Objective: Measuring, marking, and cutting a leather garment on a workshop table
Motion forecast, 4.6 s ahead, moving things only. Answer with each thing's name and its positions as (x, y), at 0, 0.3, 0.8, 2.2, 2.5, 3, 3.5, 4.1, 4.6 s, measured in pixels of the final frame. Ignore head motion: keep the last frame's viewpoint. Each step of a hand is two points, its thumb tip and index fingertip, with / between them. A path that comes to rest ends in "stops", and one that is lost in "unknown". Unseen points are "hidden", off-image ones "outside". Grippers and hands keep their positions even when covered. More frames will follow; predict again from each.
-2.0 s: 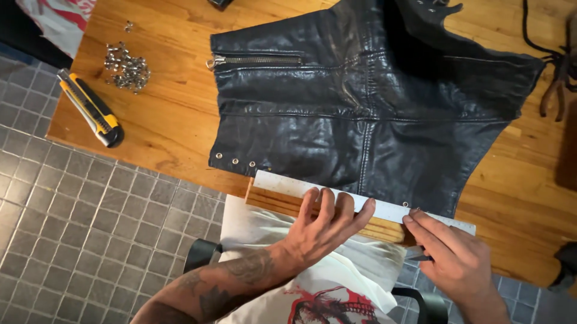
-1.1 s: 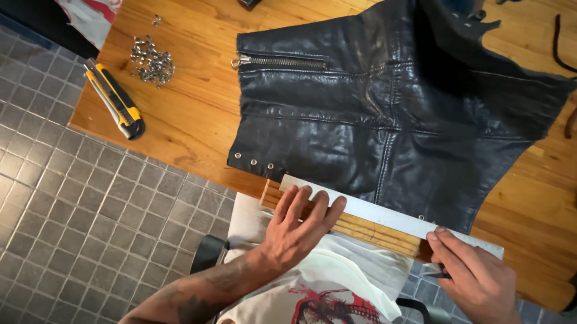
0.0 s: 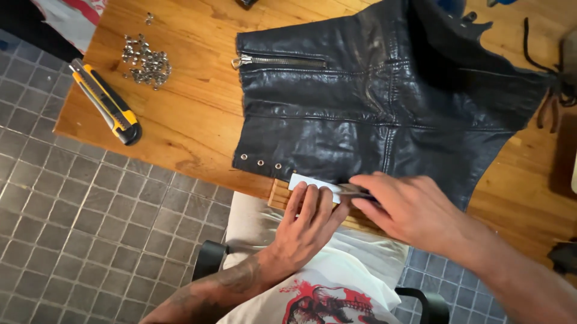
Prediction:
silver metal ruler: (397, 211) (396, 207) (392, 206) (381, 217) stops
small blue thread snips: (359, 192) (334, 177) (325, 178) hidden hidden (318, 178) hidden hidden (349, 139)
left hand: (336, 203)/(345, 194) (329, 207)/(339, 197) (331, 207)/(339, 195) (324, 216)/(345, 196) (327, 213)/(344, 199) (328, 214)/(348, 197) (325, 214)/(343, 197) (324, 211)/(345, 198) (328, 205)/(346, 196)
right hand: (359, 203)/(354, 175) (334, 182)/(331, 169) (327, 184)/(323, 173) (329, 177)/(330, 181) (331, 183)/(328, 179) (325, 168)/(332, 186) (332, 184)/(338, 180) (334, 184)/(336, 180) (349, 135)/(344, 152)

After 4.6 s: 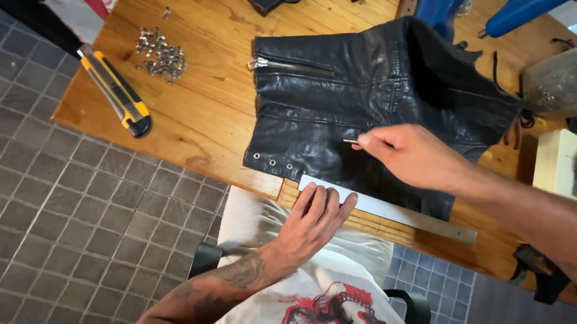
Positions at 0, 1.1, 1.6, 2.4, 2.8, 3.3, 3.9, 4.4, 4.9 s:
small blue thread snips: (359, 142) (357, 188) (355, 188) (344, 182) (345, 182) hidden hidden hidden (360, 176)
left hand: (335, 204)/(353, 195) (338, 203)/(352, 190) (337, 202)/(350, 193) (336, 209)/(351, 194) (334, 211)/(351, 196) (333, 213)/(353, 198) (337, 213)/(349, 201) (337, 217)/(344, 201) (332, 208)/(356, 194)
right hand: (361, 138)/(352, 154) (354, 191)/(356, 186) (350, 192)/(348, 185) (346, 179)/(355, 189) (348, 178)/(357, 187) (351, 187)/(354, 192) (350, 193)/(354, 191) (355, 190)/(350, 183) (358, 165)/(355, 180)

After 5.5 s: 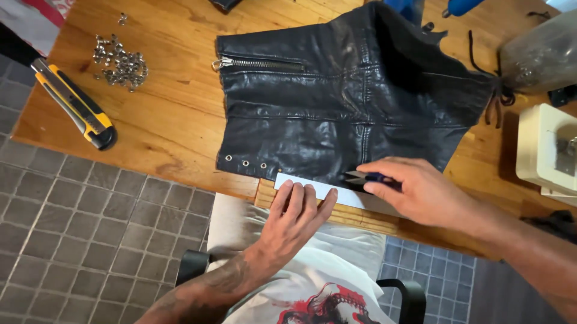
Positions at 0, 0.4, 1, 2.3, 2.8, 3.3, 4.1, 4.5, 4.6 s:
silver metal ruler: (370, 202) (372, 201) (368, 200) (361, 209) (361, 208) (359, 211) (362, 212) (367, 211) (370, 211)
small blue thread snips: (371, 178) (359, 186) (353, 188) hidden hidden hidden hidden (387, 150) (396, 176)
left hand: (315, 198)/(334, 191) (307, 192)/(335, 190) (304, 191)/(334, 192) (305, 203)/(326, 198) (312, 211)/(323, 200) (315, 213)/(326, 199) (315, 213)/(326, 199) (316, 208)/(336, 197) (311, 205)/(334, 196)
right hand: (367, 186)/(359, 167) (356, 194)/(354, 177) (350, 191)/(345, 179) (349, 192)/(340, 184) (342, 192)/(338, 186) (342, 191)/(338, 186) (340, 183)/(348, 182) (399, 139)/(394, 158) (394, 185)/(397, 179)

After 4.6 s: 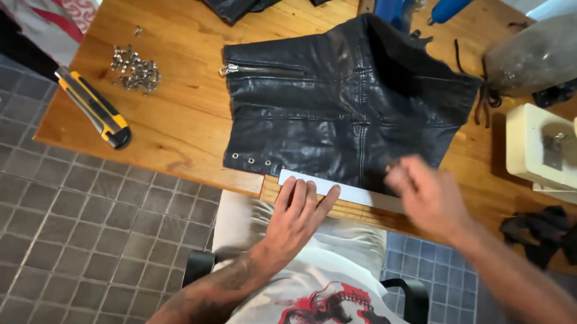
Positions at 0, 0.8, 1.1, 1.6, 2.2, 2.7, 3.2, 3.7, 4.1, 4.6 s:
small blue thread snips: (393, 168) (390, 204) (390, 201) (403, 212) (395, 193) (371, 183) (362, 181) (357, 179) (356, 180) (355, 183)
left hand: (314, 195)/(336, 187) (320, 190)/(340, 185) (315, 188)/(341, 184) (319, 191)/(343, 185) (313, 188)/(344, 184) (302, 184)/(341, 183) stops
right hand: (392, 177)/(394, 172) (374, 207)/(381, 191) (375, 211)/(381, 191) (398, 211)/(399, 203) (401, 201)/(387, 186) (370, 194)/(366, 173) (365, 189)/(360, 172) (361, 187)/(358, 174) stops

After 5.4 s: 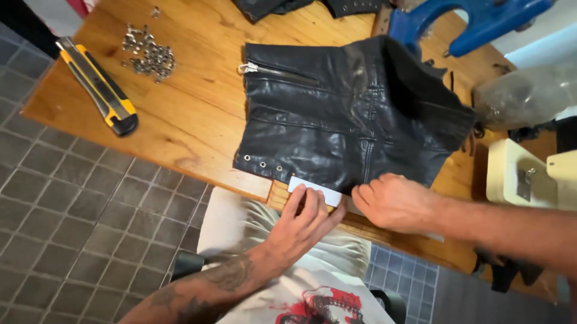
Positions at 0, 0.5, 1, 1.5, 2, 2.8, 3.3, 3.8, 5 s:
small blue thread snips: hidden hidden hidden hidden hidden hidden (390, 191) (388, 225) (388, 230)
right hand: (368, 204)/(368, 201) (363, 197)/(363, 197) (357, 193)/(355, 194) (352, 213)/(356, 207) (352, 186)/(354, 187) (378, 203)/(366, 189) (382, 198)/(386, 194) (382, 223)/(387, 215) (389, 221)/(388, 216)

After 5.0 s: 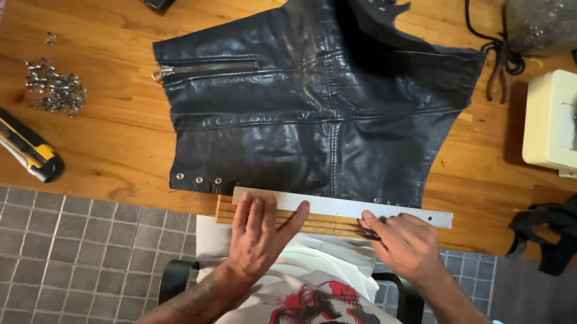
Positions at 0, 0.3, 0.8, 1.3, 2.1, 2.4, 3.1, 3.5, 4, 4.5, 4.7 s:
silver metal ruler: (343, 208) (340, 208) (337, 207) (336, 208) (338, 207) (336, 207) (335, 207) (336, 206) (333, 210) (316, 221) (313, 223)
small blue thread snips: (369, 233) (371, 235) (368, 234) (368, 234) (372, 218) (349, 209) (337, 197) (338, 197) hidden hidden hidden
left hand: (282, 212)/(304, 203) (274, 205)/(303, 202) (269, 204)/(302, 203) (260, 202)/(301, 203) (265, 200)/(301, 201) (269, 201)/(302, 201) (272, 202)/(302, 202) (275, 204)/(302, 202) (267, 202)/(301, 204) (267, 218)/(292, 213) (268, 221)/(291, 212)
right hand: (370, 221)/(367, 216) (367, 222)/(365, 215) (366, 223)/(364, 214) (364, 222)/(362, 213) (371, 226)/(365, 206) (355, 223)/(351, 193) (342, 205)/(342, 192) (339, 204)/(349, 198) (359, 203)/(353, 207) (344, 197)/(352, 197) (345, 207)/(348, 200)

